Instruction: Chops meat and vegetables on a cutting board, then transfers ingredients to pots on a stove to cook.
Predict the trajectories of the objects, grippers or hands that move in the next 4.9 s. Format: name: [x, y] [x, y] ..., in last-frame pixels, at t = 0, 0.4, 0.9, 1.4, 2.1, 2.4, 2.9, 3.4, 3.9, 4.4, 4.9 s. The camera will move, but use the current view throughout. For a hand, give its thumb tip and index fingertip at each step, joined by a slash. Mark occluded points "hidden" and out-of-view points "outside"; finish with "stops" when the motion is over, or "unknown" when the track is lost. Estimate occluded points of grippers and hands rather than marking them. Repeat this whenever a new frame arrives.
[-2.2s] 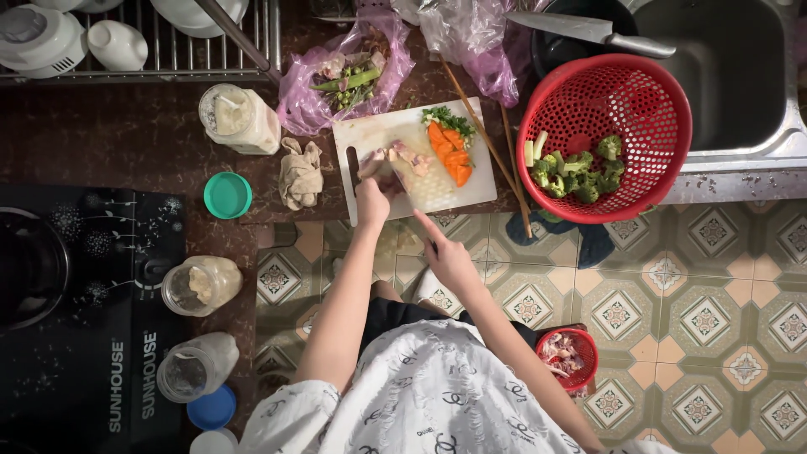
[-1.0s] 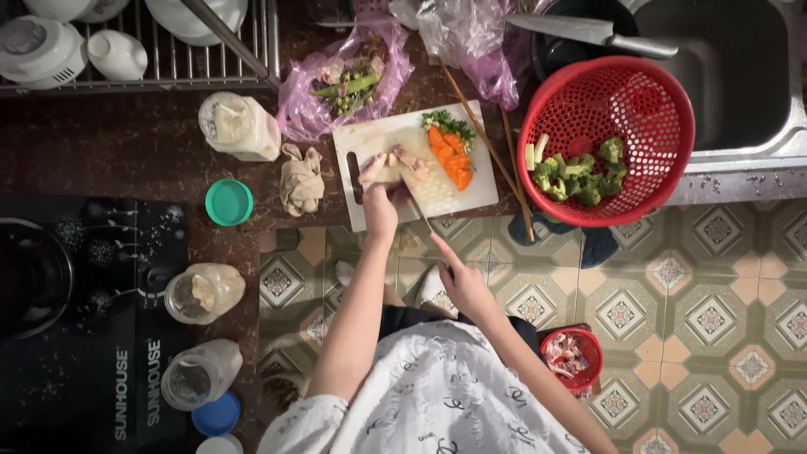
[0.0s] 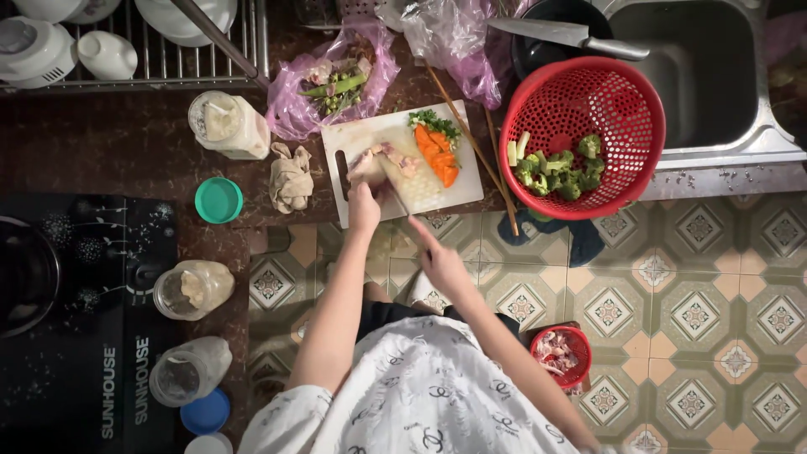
cleaver with black handle: [405, 208] [419, 191] [395, 208] [410, 205] [398, 208] [405, 215] [403, 213] [408, 205] stops
left hand: [380, 188]/[375, 185] [384, 182]/[382, 175] [385, 203]/[383, 199] [380, 189]/[379, 183] [370, 168]/[382, 167] [372, 165]/[380, 164] [375, 181]/[373, 162] [373, 185]/[370, 183] [379, 186]/[377, 180] stops
right hand: [421, 253]/[415, 217] [428, 237]/[429, 205] [410, 248]/[404, 216] [423, 251]/[421, 217] [411, 249]/[406, 218] [417, 255]/[411, 221] [415, 257]/[411, 221] [424, 252]/[420, 215] [419, 256]/[416, 221] stops

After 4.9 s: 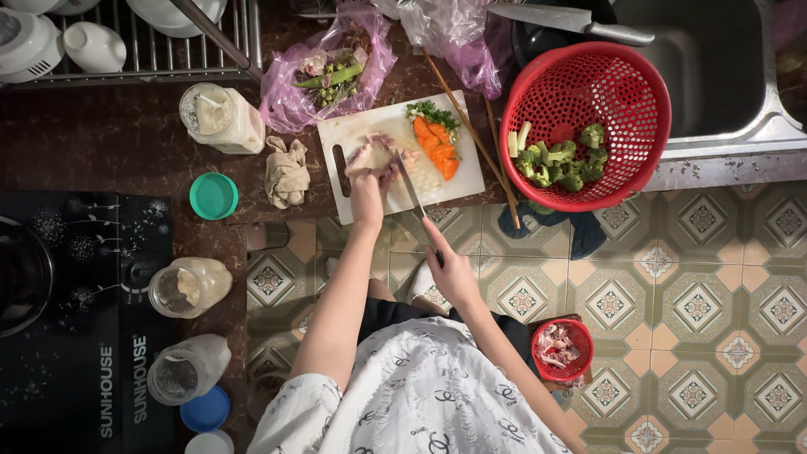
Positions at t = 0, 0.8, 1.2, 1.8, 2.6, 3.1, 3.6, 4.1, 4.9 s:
cleaver with black handle: [414, 199] [405, 194] [409, 197] [408, 208] [397, 196] [409, 209] [420, 202] [413, 199] [419, 202]
dark pink bony piece of chicken: [383, 178] [389, 181] [395, 182] [379, 192] [371, 185] [353, 171] [391, 183] [384, 182] [384, 178]
left hand: [386, 179]/[385, 173] [387, 175]/[386, 164] [397, 183]/[393, 170] [386, 191]/[383, 188] [369, 185]/[364, 180] [354, 173]/[346, 173] [383, 191]/[386, 183] [387, 183]/[381, 180] [376, 181]/[377, 177]
right hand: [427, 253]/[429, 219] [417, 243]/[414, 206] [420, 244]/[420, 208] [422, 249]/[423, 214] [413, 242]/[411, 208] [426, 255]/[425, 221] [437, 257]/[439, 220] [431, 251]/[430, 215] [434, 251]/[436, 216]

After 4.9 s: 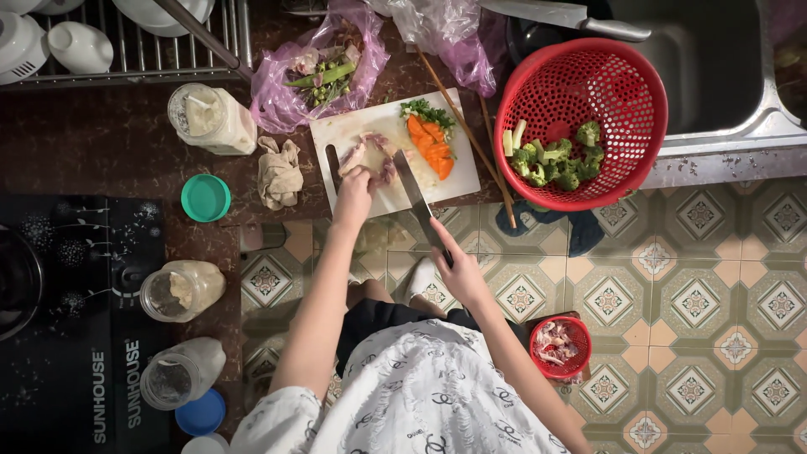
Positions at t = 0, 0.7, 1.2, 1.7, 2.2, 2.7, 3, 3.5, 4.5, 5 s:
cleaver with black handle: [417, 202] [412, 202] [408, 210] [405, 208] [403, 202] [411, 205] [406, 203] [398, 197] [420, 205] [437, 215]
dark pink bony piece of chicken: [382, 177] [382, 176] [381, 182] [381, 183] [382, 180] [377, 175] [377, 171] [377, 171] [372, 160] [312, 82]
left hand: [374, 180]/[375, 175] [381, 183]/[375, 176] [383, 181]/[381, 174] [382, 185]/[378, 184] [384, 180]/[379, 181] [385, 176]/[376, 177] [386, 174]/[380, 171] [384, 176]/[377, 171] [370, 161]/[371, 159] [331, 96]/[309, 72]
right hand: [432, 252]/[434, 216] [429, 251]/[430, 216] [420, 255]/[423, 220] [416, 254]/[419, 218] [411, 247]/[415, 212] [422, 253]/[428, 220] [417, 249]/[422, 214] [407, 243]/[410, 208] [429, 258]/[436, 223] [444, 267]/[454, 231]

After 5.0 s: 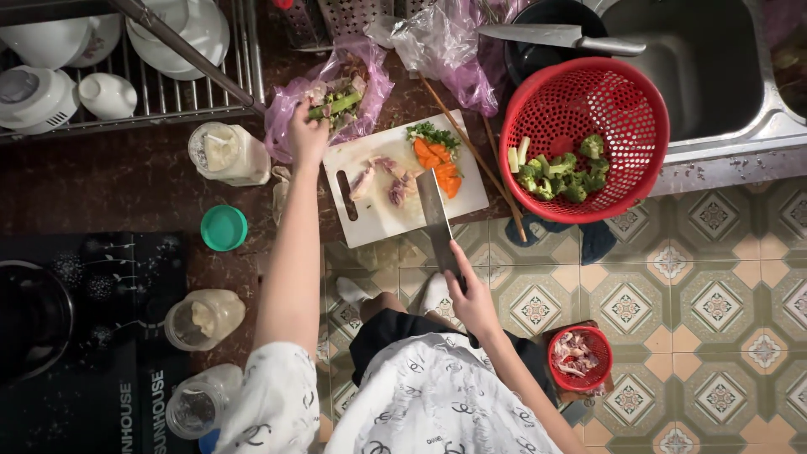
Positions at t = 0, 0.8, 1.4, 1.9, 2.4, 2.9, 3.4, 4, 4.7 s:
cleaver with black handle: [438, 226] [430, 220] [413, 222] [403, 233] [410, 227] [401, 227] [392, 210] [400, 225] [385, 219]
pale chicken wing piece with skin: [362, 183] [363, 181] [375, 206] [376, 204] [376, 197] [379, 201] [380, 200] [381, 198] [373, 209]
left hand: [334, 120]/[314, 99] [368, 183]/[367, 181] [382, 194]/[376, 194] [380, 199]/[378, 196] [389, 185]/[385, 191] [390, 187]/[388, 201] [388, 191]/[383, 190] [388, 189]/[382, 190] [377, 204]/[375, 200]
right hand: [446, 276]/[454, 241] [437, 272]/[446, 234] [429, 272]/[430, 235] [418, 279]/[414, 245] [417, 274]/[421, 239] [403, 279]/[408, 247] [392, 264]/[397, 230] [401, 271]/[407, 237] [392, 260]/[393, 227]

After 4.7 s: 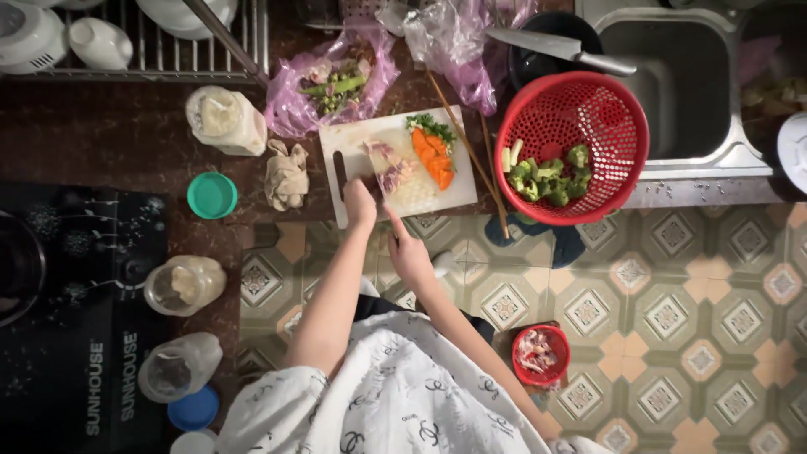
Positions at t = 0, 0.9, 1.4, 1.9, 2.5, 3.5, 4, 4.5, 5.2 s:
cleaver with black handle: [383, 199] [452, 188] [447, 192] [447, 197] [436, 193] [427, 195] [417, 209] [404, 182] [412, 183]
pale chicken wing piece with skin: [372, 189] [398, 200] [392, 202] [386, 204] [394, 191] [398, 176] [396, 185] [399, 190] [390, 186]
left hand: [373, 185]/[371, 181] [403, 191]/[396, 187] [403, 188]/[394, 188] [325, 107]/[325, 113] [403, 189]/[396, 193] [393, 189]/[390, 177] [392, 185]/[393, 177] [391, 186]/[393, 185] [388, 188]/[388, 175]
right hand: [391, 241]/[392, 208] [457, 236]/[469, 197] [459, 240]/[466, 200] [460, 246]/[464, 205] [450, 241]/[453, 201] [440, 245]/[443, 210] [431, 251]/[426, 217] [417, 223]/[412, 194] [425, 226]/[424, 198]

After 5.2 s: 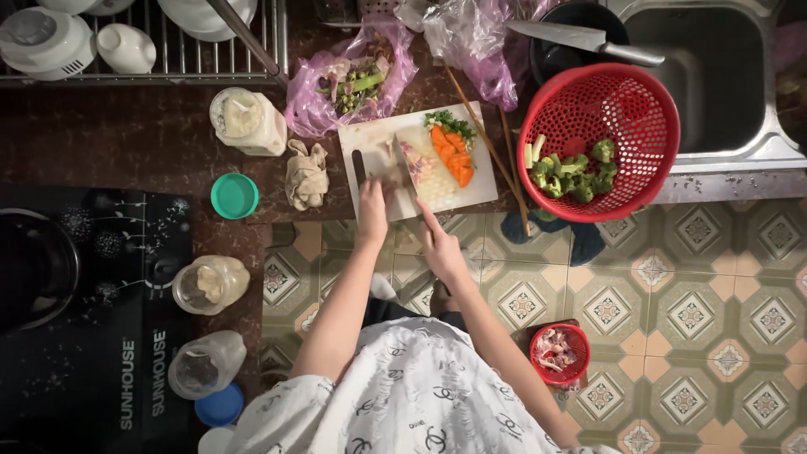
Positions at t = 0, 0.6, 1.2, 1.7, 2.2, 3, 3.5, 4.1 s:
cleaver with black handle: [411, 187] [399, 206] [407, 213] [403, 203] [399, 209] [394, 207] [379, 195] [391, 201]
pale chicken wing piece with skin: [387, 188] [388, 188] [386, 190] [370, 183] [378, 194] stops
left hand: [388, 192]/[388, 178] [387, 193]/[391, 186] [380, 195]/[384, 190] [368, 191]/[366, 183] [368, 179]/[382, 183] [370, 180]/[380, 185] [370, 184]/[381, 184] [368, 188]/[374, 185]
right hand: [423, 229]/[422, 201] [413, 247]/[410, 219] [421, 259]/[419, 228] [416, 245]/[413, 216] [416, 252]/[412, 222] [411, 248]/[405, 218] [396, 233]/[390, 205] [406, 243]/[400, 211]

